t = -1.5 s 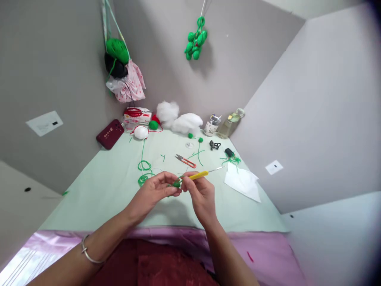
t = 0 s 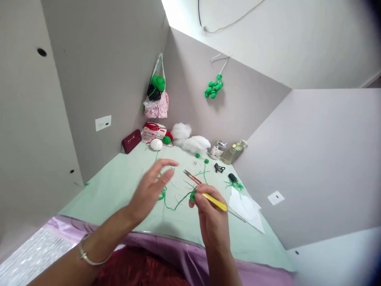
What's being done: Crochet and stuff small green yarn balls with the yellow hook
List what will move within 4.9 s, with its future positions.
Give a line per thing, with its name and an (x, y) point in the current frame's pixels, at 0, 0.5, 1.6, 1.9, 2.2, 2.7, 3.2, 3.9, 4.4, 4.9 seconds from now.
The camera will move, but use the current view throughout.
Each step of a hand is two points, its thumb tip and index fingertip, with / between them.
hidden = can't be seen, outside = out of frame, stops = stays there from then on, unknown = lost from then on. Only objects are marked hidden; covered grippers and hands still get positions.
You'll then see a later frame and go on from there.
yellow crochet hook: (214, 202) (220, 214) (212, 218) (214, 222) (215, 213) (210, 216) (214, 213) (193, 200) (175, 187) (185, 196)
small green crochet piece with trailing yarn: (193, 195) (201, 202) (192, 199) (195, 203) (195, 203) (192, 206) (192, 212) (172, 196) (157, 184) (167, 192)
maroon phone: (132, 141) (132, 141) (132, 141) (132, 141) (132, 141) (132, 141) (132, 141) (132, 141) (131, 140) (115, 152)
left hand: (172, 169)/(177, 168) (186, 174)/(173, 191) (198, 203)/(193, 189) (199, 204)/(196, 192) (199, 204)/(197, 196) (193, 201)/(194, 194) (194, 206)/(192, 193) (173, 186)/(167, 192) (158, 174)/(152, 185) (168, 184)/(163, 192)
right hand: (195, 194)/(197, 195) (202, 201)/(204, 203) (196, 203)/(197, 200) (197, 208)/(199, 208) (198, 205)/(200, 206) (198, 207)/(197, 206) (200, 206)/(196, 208) (159, 158)/(153, 156) (137, 143)/(140, 136) (125, 153)/(129, 145)

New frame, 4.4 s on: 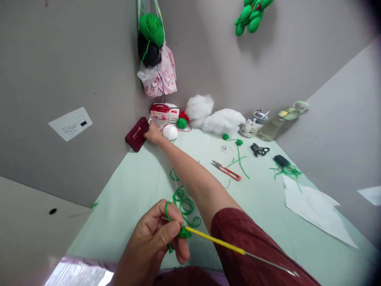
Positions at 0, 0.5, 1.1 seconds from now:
yellow crochet hook: (223, 244) (253, 270) outside
small green crochet piece with trailing yarn: (185, 233) (207, 251) outside
maroon phone: (138, 134) (120, 155) (107, 175)
left hand: (183, 217)/(175, 228) (206, 234)/(199, 243) (241, 279)/(225, 281)
right hand: (146, 135)/(148, 126) (133, 154)/(136, 141) (124, 168)/(126, 155)

